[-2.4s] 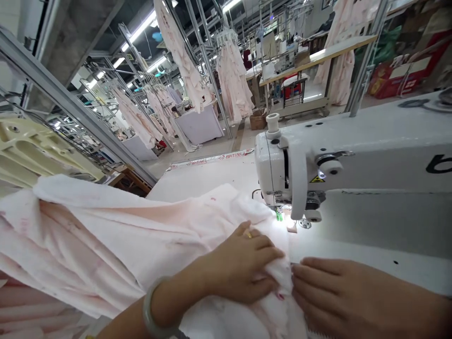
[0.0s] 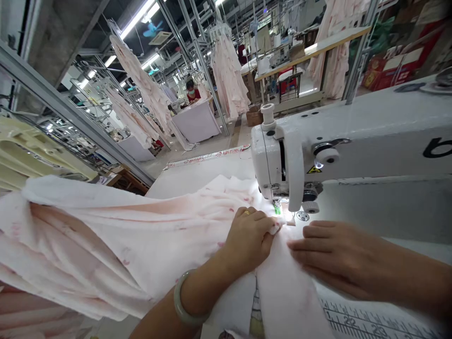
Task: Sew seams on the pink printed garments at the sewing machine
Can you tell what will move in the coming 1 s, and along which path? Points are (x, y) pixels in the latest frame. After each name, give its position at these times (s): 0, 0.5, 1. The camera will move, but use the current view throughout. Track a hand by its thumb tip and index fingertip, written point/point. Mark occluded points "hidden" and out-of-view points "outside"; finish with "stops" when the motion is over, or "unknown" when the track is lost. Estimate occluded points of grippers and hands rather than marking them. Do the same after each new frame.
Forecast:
left hand: (266, 230)/(274, 234) (273, 231)/(277, 243) (265, 230)/(279, 230)
right hand: (301, 260)/(298, 268) (301, 261)/(295, 270) (296, 251)/(288, 257)

